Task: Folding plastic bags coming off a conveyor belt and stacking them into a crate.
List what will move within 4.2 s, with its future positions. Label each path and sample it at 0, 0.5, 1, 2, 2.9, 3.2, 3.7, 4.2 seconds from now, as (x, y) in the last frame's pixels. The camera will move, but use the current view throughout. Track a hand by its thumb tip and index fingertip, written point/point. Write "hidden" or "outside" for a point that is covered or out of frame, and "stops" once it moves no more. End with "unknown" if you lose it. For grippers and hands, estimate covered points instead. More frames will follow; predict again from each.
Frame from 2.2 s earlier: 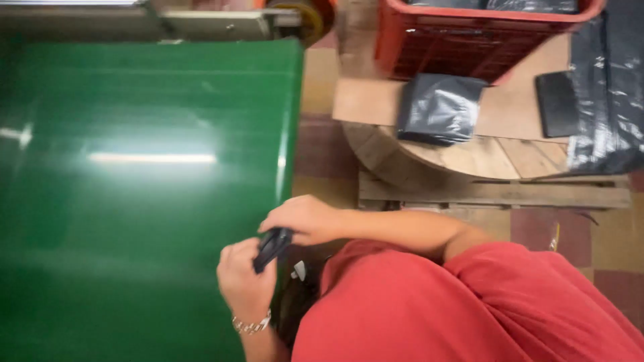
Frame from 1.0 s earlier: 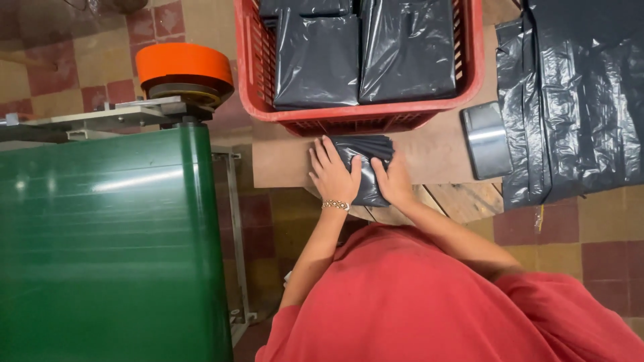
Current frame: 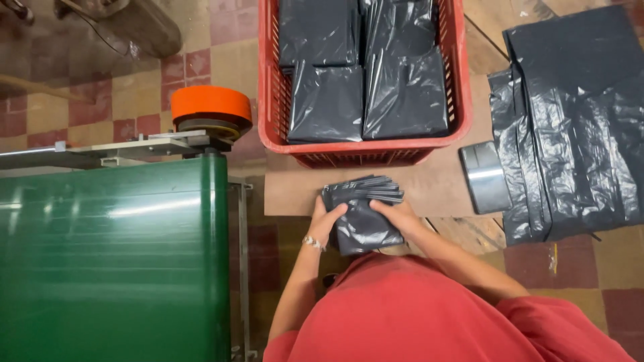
stack of folded black bags: (363, 213) (340, 246) (347, 199) outside outside outside outside hidden
left hand: (355, 201)/(323, 191) (316, 241)/(311, 223) (276, 200)/(279, 161) (341, 125)/(335, 130) (335, 135)/(329, 141) (342, 143)/(338, 146) (342, 128)/(332, 140) (308, 213)/(285, 201)
right hand: (361, 202)/(380, 192) (358, 256)/(356, 200) (374, 183)/(365, 149) outside outside outside outside (190, 38)/(182, 23)

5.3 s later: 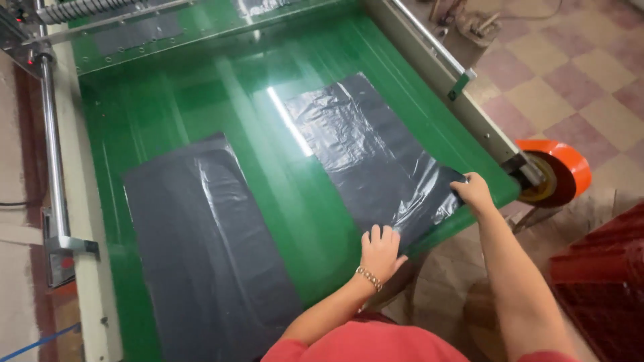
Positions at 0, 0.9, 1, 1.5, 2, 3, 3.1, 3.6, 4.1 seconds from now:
black plastic bag: (374, 161) (377, 172) (374, 169) (375, 164) (382, 176) (384, 188) (382, 190) (394, 193) (395, 192)
left hand: (403, 260)/(393, 235) (322, 149)/(314, 149) (315, 153)/(309, 156) (347, 155)/(339, 146) (320, 173)/(341, 170) (375, 209)/(355, 182) (369, 222)/(345, 191) (395, 221)/(387, 220) (375, 189)/(363, 194)
right hand: (449, 186)/(457, 179) (401, 141)/(407, 135) (394, 138)/(396, 132) (380, 140)/(383, 122) (407, 164)/(407, 160) (378, 193)/(387, 166) (396, 187)/(407, 160) (385, 242)/(375, 230) (409, 205)/(406, 205)

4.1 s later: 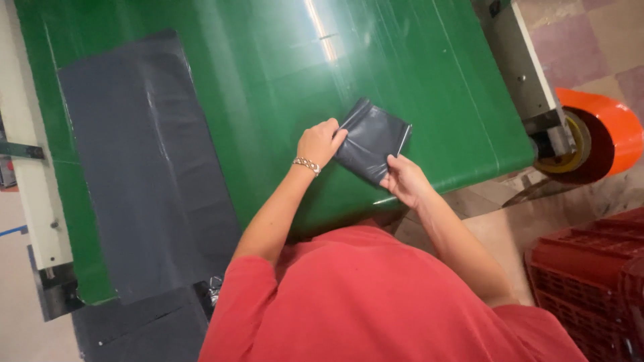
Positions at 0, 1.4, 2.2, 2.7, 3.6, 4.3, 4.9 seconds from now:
black plastic bag: (146, 166) (133, 143) (165, 112) (147, 119) (137, 137) (183, 160) (182, 155)
left hand: (347, 133)/(333, 136) (74, 214)/(65, 213) (70, 79)/(59, 76) (39, 98)/(103, 100) (107, 176)/(107, 181) (123, 148)/(167, 164) (161, 148)/(144, 148)
right hand: (388, 157)/(385, 156) (202, 178)/(202, 171) (174, 57)/(175, 32) (161, 76)/(154, 71) (164, 162)/(142, 143) (202, 179)/(201, 189) (202, 173)/(216, 158)

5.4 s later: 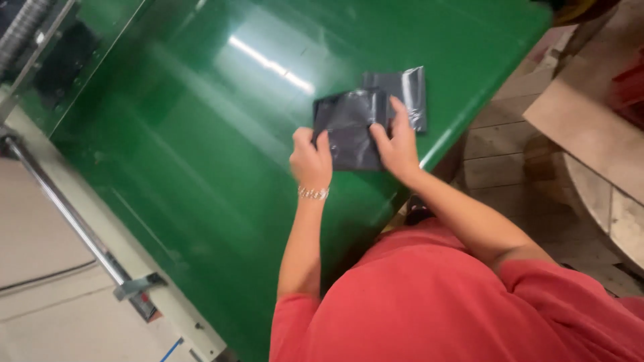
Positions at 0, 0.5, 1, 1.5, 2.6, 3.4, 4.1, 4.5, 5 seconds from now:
black plastic bag: (351, 129) (379, 106) (376, 111) (461, 132) (625, 155) stops
black plastic bag: hidden hidden hidden hidden hidden hidden (253, 9) (253, 9) (368, 74)
left hand: (323, 132)/(312, 135) (368, 91)/(358, 99) (375, 97)/(355, 100) (508, 105)/(500, 90) (427, 166)/(425, 168) (337, 243)/(336, 245) (379, 225)/(370, 219) (417, 197)/(409, 166) (414, 163)/(417, 162)
right hand: (377, 126)/(393, 99) (409, 95)/(422, 66) (407, 98)/(423, 56) (509, 109)/(503, 93) (556, 125)/(575, 110) (386, 157)/(383, 149) (421, 125)/(430, 103) (447, 84)/(468, 60) (465, 87)/(484, 68)

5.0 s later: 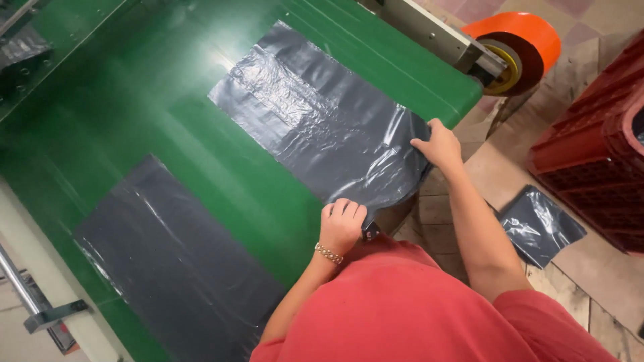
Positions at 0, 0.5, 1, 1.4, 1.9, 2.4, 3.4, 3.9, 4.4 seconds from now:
black plastic bag: (324, 121) (310, 142) (308, 138) (308, 137) (304, 132) (306, 131) (318, 148) (315, 142) (333, 149)
left hand: (357, 212)/(361, 210) (304, 220)/(295, 209) (251, 130)/(242, 128) (244, 129)/(240, 133) (279, 129)/(263, 122) (254, 132)/(285, 129) (326, 155)/(308, 136) (303, 193)/(297, 190) (290, 139)/(312, 159)
right hand: (409, 143)/(428, 129) (414, 138)/(391, 122) (322, 80)/(326, 76) (317, 77)/(327, 66) (314, 89)/(329, 72) (320, 83)/(323, 75) (297, 155)/(291, 133) (319, 166)/(305, 145) (356, 174)/(349, 178)

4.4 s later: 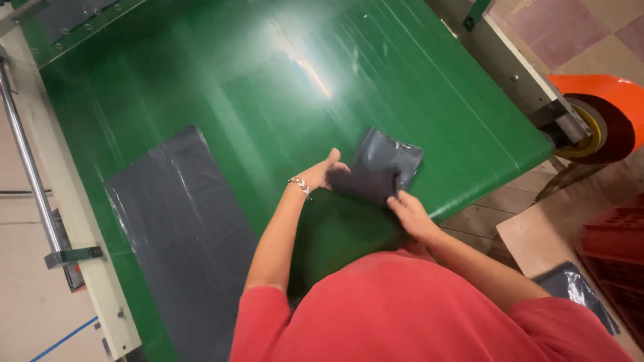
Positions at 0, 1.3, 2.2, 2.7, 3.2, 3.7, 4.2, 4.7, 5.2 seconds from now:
black plastic bag: (183, 241) (183, 241) (172, 218) (193, 190) (199, 191) (186, 194) (196, 214) (187, 215) (222, 250)
left hand: (336, 147)/(351, 171) (286, 327)/(264, 297) (126, 244)/(118, 242) (125, 183)/(121, 187) (128, 185)/(125, 186) (132, 189)/(157, 189) (133, 228)/(140, 223) (164, 257)/(159, 259) (211, 247)/(219, 250)
right hand: (392, 200)/(384, 202) (294, 292)/(278, 279) (243, 225)/(244, 219) (196, 137)/(210, 126) (196, 142)/(198, 124) (186, 149)/(187, 141) (224, 212)/(217, 214) (221, 224)/(203, 217) (226, 278)/(215, 280)

